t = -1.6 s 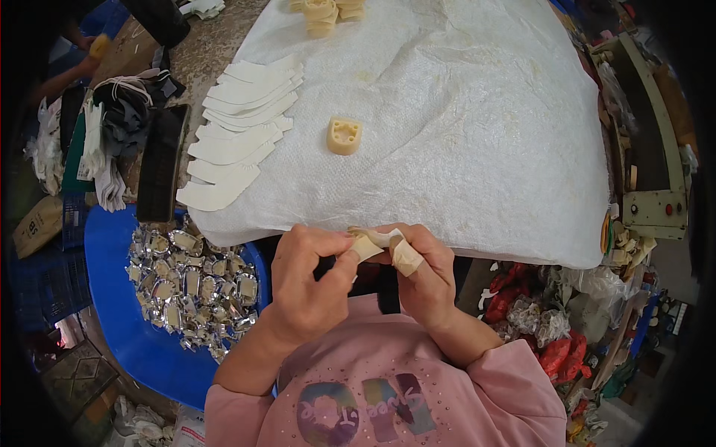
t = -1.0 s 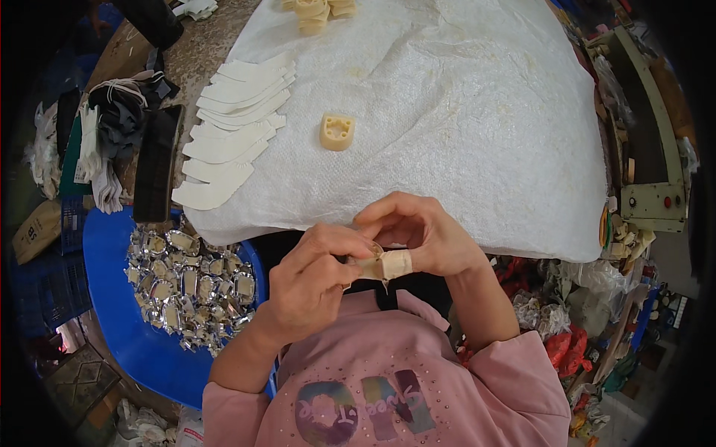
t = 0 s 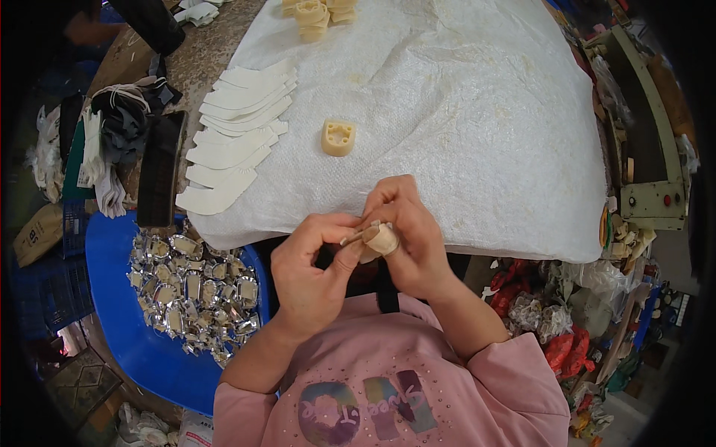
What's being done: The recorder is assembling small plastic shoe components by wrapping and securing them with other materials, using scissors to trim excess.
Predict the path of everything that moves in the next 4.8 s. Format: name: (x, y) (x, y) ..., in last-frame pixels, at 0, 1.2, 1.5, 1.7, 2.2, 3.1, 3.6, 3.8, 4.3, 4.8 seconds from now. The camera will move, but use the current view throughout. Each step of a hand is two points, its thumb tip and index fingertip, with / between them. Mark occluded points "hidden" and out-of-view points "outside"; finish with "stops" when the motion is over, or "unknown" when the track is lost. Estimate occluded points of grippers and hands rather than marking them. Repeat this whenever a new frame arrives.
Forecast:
beige plastic heel block with silver wrap: (367, 242) (362, 258) (355, 266) (339, 241) (340, 237) (357, 252) (360, 251) (353, 241) (305, 236) (139, 295)
left hand: (363, 245)/(350, 238) (328, 265)/(341, 191) (353, 280)/(348, 208) (322, 241)/(322, 196) (293, 220)/(315, 172) (355, 259)/(360, 220) (381, 249)/(348, 229) (369, 236)/(338, 223) (332, 241)/(293, 220) (153, 291)/(124, 293)
right hand: (367, 236)/(368, 227) (360, 232)/(343, 229) (347, 262)/(334, 255) (356, 252)/(329, 218) (372, 233)/(339, 196) (368, 234)/(376, 238) (373, 222)/(359, 222) (367, 209)/(353, 208) (323, 224)/(317, 198) (237, 218)/(219, 197)

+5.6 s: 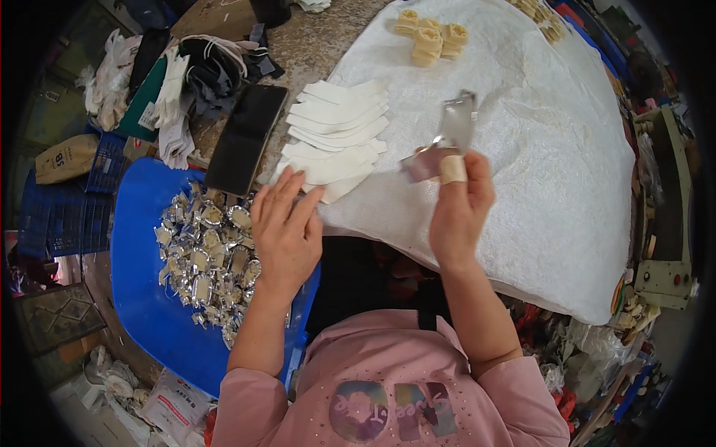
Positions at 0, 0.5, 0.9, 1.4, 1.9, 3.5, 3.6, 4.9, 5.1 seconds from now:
beige plastic heel block: (430, 163) (430, 163) (442, 178) (447, 244) (445, 259) (404, 275) (396, 275) (432, 257) (424, 255)
curved silver strip with white backing: (447, 136) (356, 209) (363, 210) (390, 222) (405, 240) hidden hidden (406, 270) (406, 265)
left hand: (309, 210)/(320, 189) (351, 205)/(377, 192) (352, 206)/(379, 190) (386, 226)/(405, 203) (411, 249)/(434, 228) (394, 256)/(376, 251) (387, 255)/(372, 252) (415, 267)/(428, 261) (412, 263)/(411, 261)
right hand: (443, 163)/(436, 152) (406, 219)/(410, 184) (440, 197)/(443, 171) (444, 256)/(468, 230) (446, 256)/(468, 248) (411, 276)/(415, 271) (406, 280)/(412, 276) (452, 266)/(436, 249) (446, 258)/(434, 244)

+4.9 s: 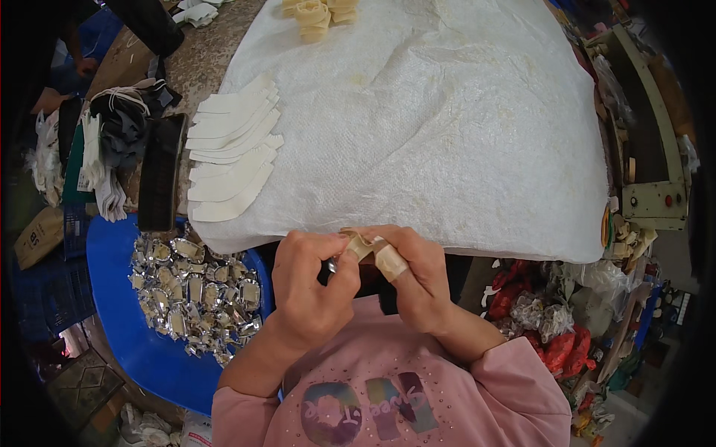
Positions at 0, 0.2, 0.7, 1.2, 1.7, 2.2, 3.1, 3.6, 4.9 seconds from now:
beige plastic heel block: (358, 245) (349, 244) (347, 260) (359, 245) (357, 247) (337, 262) (336, 257) (342, 247) (365, 248)
curved silver strip with white backing: (335, 265) (335, 259) (355, 265) (344, 238) (336, 247) (328, 255) (321, 244) (324, 237) (371, 264)
left hand: (343, 260)/(350, 253) (339, 257)/(331, 256) (350, 265)/(337, 268) (352, 247)/(343, 236) (358, 266)/(348, 262) (334, 260)/(329, 197) (325, 252)/(314, 206) (294, 260)/(312, 184) (377, 247)/(358, 224)
right hand: (383, 250)/(361, 235) (375, 243)/(359, 229) (349, 244)/(337, 222) (360, 245)/(360, 234) (379, 252)/(356, 203) (340, 275)/(334, 236) (351, 263)/(324, 229) (356, 239)/(349, 205) (377, 224)/(360, 217)

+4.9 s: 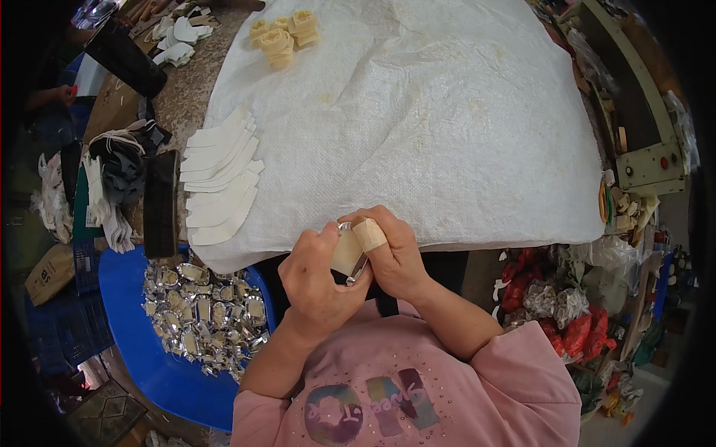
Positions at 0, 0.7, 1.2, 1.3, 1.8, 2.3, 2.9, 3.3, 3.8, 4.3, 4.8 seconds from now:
beige plastic heel block: (348, 254) (360, 234) (405, 218) (402, 216) (403, 222) (359, 242) (347, 247) (347, 244) (352, 249) (361, 276) (338, 278)
curved silver strip with white backing: (356, 268) (362, 227) (403, 199) (393, 198) (386, 212) (342, 236) (338, 247) (331, 240) (336, 240) (352, 260) (329, 266)
scissors with green and orange handles: (605, 203) (605, 203) (605, 203) (605, 203) (623, 211) (459, 248) (438, 251) (427, 251) (434, 247) (437, 272) (479, 281)
left hand: (360, 251)/(336, 231) (371, 235)/(341, 185) (381, 205)/(416, 190) (378, 204)/(412, 188) (388, 220)/(406, 191) (357, 264)/(353, 206) (368, 271)/(338, 217) (349, 258)/(332, 210) (336, 257)/(351, 214) (337, 275)/(376, 253) (324, 283)/(348, 249)
right hand: (357, 230)/(342, 225) (403, 232)/(393, 199) (607, 208)/(613, 198) (603, 207)/(606, 197) (621, 216)/(632, 205) (472, 275)/(472, 224) (460, 280)/(449, 231) (441, 279)/(436, 233) (447, 266)/(441, 229) (449, 283)/(443, 252) (474, 297)/(485, 265)

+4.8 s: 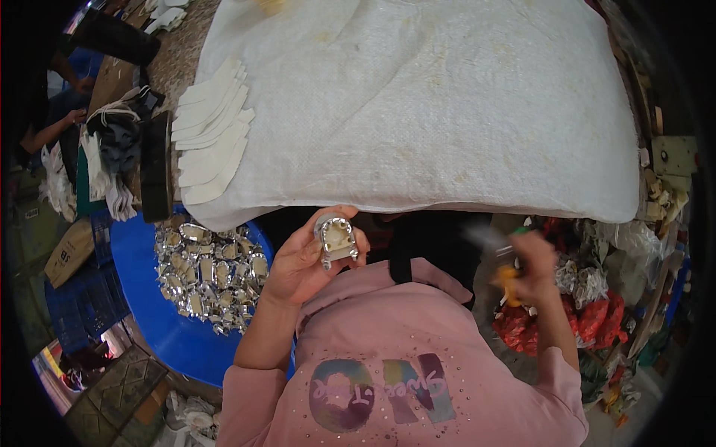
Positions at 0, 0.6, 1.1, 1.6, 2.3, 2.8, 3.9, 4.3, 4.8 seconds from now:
beige plastic heel block: (336, 238) (348, 233) (386, 223) (353, 238) (335, 237) (294, 235) hidden hidden hidden
curved silver strip with white backing: (326, 223) (343, 213) (382, 202) (340, 236) (324, 241) hidden hidden hidden hidden
scissors with green and orange handles: (500, 250) (640, 183) stops
left hand: (317, 244)/(350, 205) (329, 233)/(358, 203) (360, 222)/(399, 188) (338, 246)/(329, 241) (333, 252)/(324, 230) (294, 242)/(279, 247) (202, 267)/(184, 251) (187, 269)/(173, 253) (212, 261)/(201, 249)
right hand: (494, 267)/(509, 232) (645, 186)/(652, 178) (411, 248)/(396, 220) (374, 244)/(352, 224) (359, 240)/(335, 221) (313, 235)/(288, 228) (316, 202)/(297, 193) (319, 196)/(304, 188) (319, 193)/(304, 186)

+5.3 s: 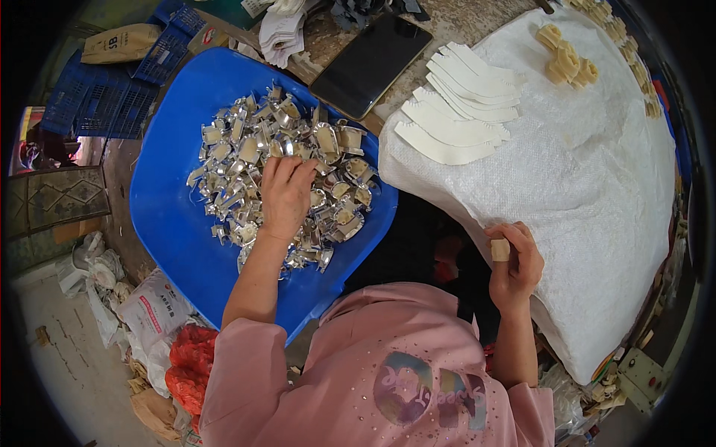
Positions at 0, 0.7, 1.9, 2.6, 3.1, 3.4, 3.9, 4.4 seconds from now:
left hand: (309, 176)/(315, 163) (340, 168)/(345, 154) (393, 89)/(426, 73) (479, 58)/(512, 31) (528, 6)/(540, 6) (527, 8)/(538, 13) (533, 7)/(546, 8) (528, 1)/outside
right hand: (496, 239)/(501, 226) (487, 178)/(484, 149) (576, 107)/(591, 67) (571, 94)/(574, 57) (568, 94)/(571, 60) (566, 96)/(569, 61) (565, 96)/(570, 60) (566, 91)/(573, 55)

